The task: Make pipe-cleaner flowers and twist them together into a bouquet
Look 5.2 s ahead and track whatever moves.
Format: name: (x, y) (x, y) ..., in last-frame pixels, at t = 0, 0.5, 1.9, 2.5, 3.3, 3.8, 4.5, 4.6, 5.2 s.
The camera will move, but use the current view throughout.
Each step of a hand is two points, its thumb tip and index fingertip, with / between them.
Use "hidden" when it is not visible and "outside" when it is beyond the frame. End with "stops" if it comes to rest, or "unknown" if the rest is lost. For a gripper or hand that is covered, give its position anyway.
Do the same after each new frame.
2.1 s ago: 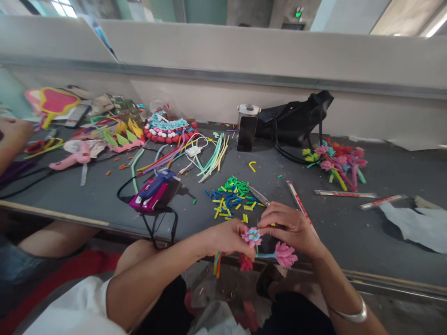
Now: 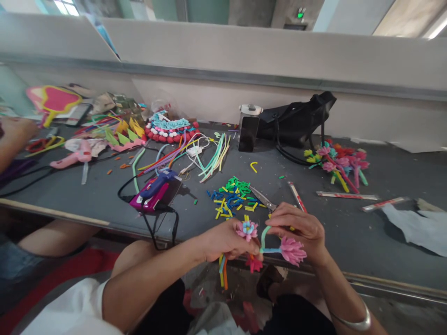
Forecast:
pink pipe-cleaner flower bouquet: (258, 248) (260, 252) (247, 220) (254, 248) (244, 213) (244, 215) (245, 213) (245, 213) (252, 239)
left hand: (261, 254)/(257, 256) (265, 259)/(260, 261) (249, 224)/(246, 227) (257, 255)/(251, 257) (244, 211)/(235, 216) (247, 214)/(239, 218) (251, 214)/(243, 217) (249, 214)/(243, 215) (255, 244)/(253, 246)
right hand: (268, 231)/(265, 225) (265, 231)/(262, 226) (259, 226)/(258, 227) (266, 234)/(265, 232) (259, 231)/(256, 234) (257, 234)/(256, 236) (256, 236)/(254, 237) (257, 235)/(255, 236) (262, 228)/(262, 230)

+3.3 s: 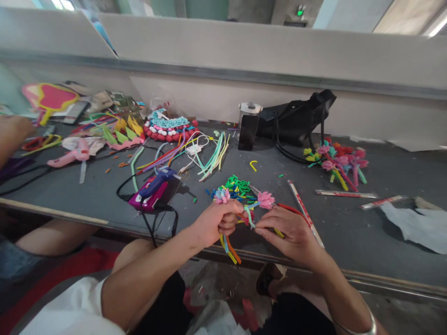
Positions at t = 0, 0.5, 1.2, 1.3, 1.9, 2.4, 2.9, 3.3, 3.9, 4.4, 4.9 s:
pink pipe-cleaner flower bouquet: (243, 211) (244, 213) (244, 211) (245, 212) (251, 237) (256, 250) (250, 225) (248, 213) (249, 219) (258, 256) (253, 245)
left hand: (244, 210)/(235, 215) (247, 213)/(238, 216) (250, 212)/(242, 215) (249, 212)/(242, 214) (255, 243)/(252, 244) (261, 258)/(250, 257) (258, 227)/(251, 227) (253, 213)/(246, 215) (254, 220)/(249, 223) (267, 267)/(260, 267) (262, 254)/(252, 250)
right hand: (259, 230)/(256, 233) (256, 233)/(255, 234) (255, 235)/(254, 236) (256, 234)/(255, 235) (261, 226)/(261, 228) (270, 232)/(271, 233) (273, 239)/(273, 241) (267, 230)/(266, 233) (265, 226)/(265, 228) (262, 233)/(263, 232) (266, 234)/(268, 236)

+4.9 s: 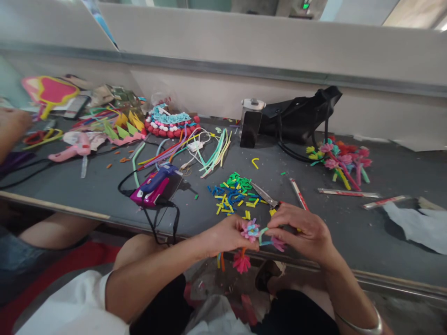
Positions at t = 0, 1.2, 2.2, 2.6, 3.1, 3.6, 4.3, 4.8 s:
pink pipe-cleaner flower bouquet: (255, 242) (257, 257) (245, 217) (246, 217) (254, 244) (256, 246) (254, 254) (252, 252)
left hand: (264, 250)/(254, 247) (261, 267)/(256, 266) (250, 217)/(247, 219) (248, 217)/(247, 220) (258, 249)/(258, 249) (262, 255)/(260, 256) (261, 267)/(256, 265) (257, 263)/(253, 260)
right hand: (268, 231)/(270, 233) (262, 234)/(262, 235) (269, 229)/(268, 231) (266, 225)/(267, 229) (263, 229)/(262, 232) (263, 228)/(262, 227) (260, 237)/(258, 232) (265, 235)/(262, 233)

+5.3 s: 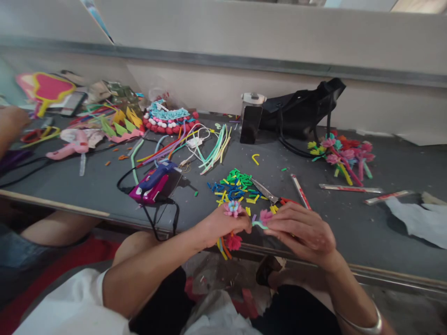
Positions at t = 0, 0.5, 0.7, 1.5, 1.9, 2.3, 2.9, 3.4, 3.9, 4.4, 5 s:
pink pipe-cleaner flower bouquet: (245, 224) (245, 214) (249, 232) (248, 238) (248, 237) (244, 228) (241, 215) (241, 211) (246, 225) (251, 243) (241, 214)
left hand: (251, 228)/(248, 232) (247, 214)/(245, 219) (253, 235)/(250, 238) (253, 250)/(248, 250) (250, 246)/(247, 246) (249, 232)/(249, 237) (248, 212)/(245, 217) (244, 205)/(239, 210) (252, 223)/(252, 227) (258, 249)/(251, 246) (250, 210)/(246, 214)
right hand: (270, 231)/(266, 230) (263, 225)/(262, 227) (262, 226)/(262, 230) (268, 230)/(264, 229) (268, 230)/(263, 231) (268, 229)/(265, 230) (271, 222)/(267, 223) (269, 217)/(267, 221) (261, 224)/(260, 229) (266, 225)/(263, 224) (264, 230)/(259, 230)

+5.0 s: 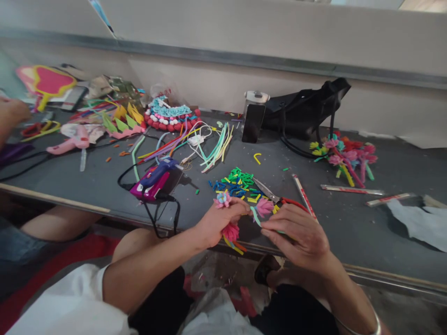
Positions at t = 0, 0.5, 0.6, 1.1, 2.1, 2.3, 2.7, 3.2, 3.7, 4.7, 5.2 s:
pink pipe-cleaner flower bouquet: (242, 213) (245, 223) (251, 241) (247, 229) (243, 213) (243, 216) (250, 246) (247, 239) (243, 223) (251, 242) (249, 237)
left hand: (251, 209)/(248, 213) (255, 225)/(253, 228) (258, 243)/(258, 244) (254, 233)/(254, 238) (254, 212)/(250, 213) (254, 216)/(253, 219) (258, 255)/(260, 255) (252, 249)/(253, 250) (254, 227)/(253, 230) (261, 249)/(261, 249) (256, 246)/(255, 249)
right hand: (266, 230)/(260, 229) (264, 221)/(263, 228) (261, 225)/(261, 229) (272, 224)/(268, 224) (262, 224)/(260, 226) (263, 222)/(260, 224) (259, 230)/(258, 232) (265, 223)/(263, 225) (268, 229)/(262, 229) (262, 228)/(259, 231) (266, 223)/(262, 223)

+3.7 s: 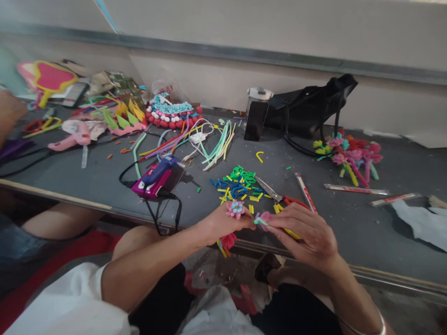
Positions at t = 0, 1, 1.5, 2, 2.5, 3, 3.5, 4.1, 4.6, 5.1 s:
pink pipe-cleaner flower bouquet: (246, 221) (253, 241) (252, 236) (251, 234) (247, 223) (250, 226) (245, 213) (247, 213) (246, 215) (250, 216)
left hand: (257, 226)/(256, 228) (265, 248)/(264, 249) (258, 245)/(258, 248) (256, 240)/(248, 242) (256, 226)/(256, 228) (259, 226)/(259, 233) (257, 210)/(253, 215) (260, 207)/(257, 211) (263, 214)/(260, 212) (250, 199)/(257, 209)
right hand: (271, 228)/(265, 228) (265, 227)/(262, 230) (269, 222)/(265, 222) (271, 224)/(265, 223) (274, 222)/(270, 221) (275, 222)/(272, 222) (269, 229)/(266, 230) (274, 216)/(268, 217) (264, 213)/(259, 208) (264, 205)/(257, 208)

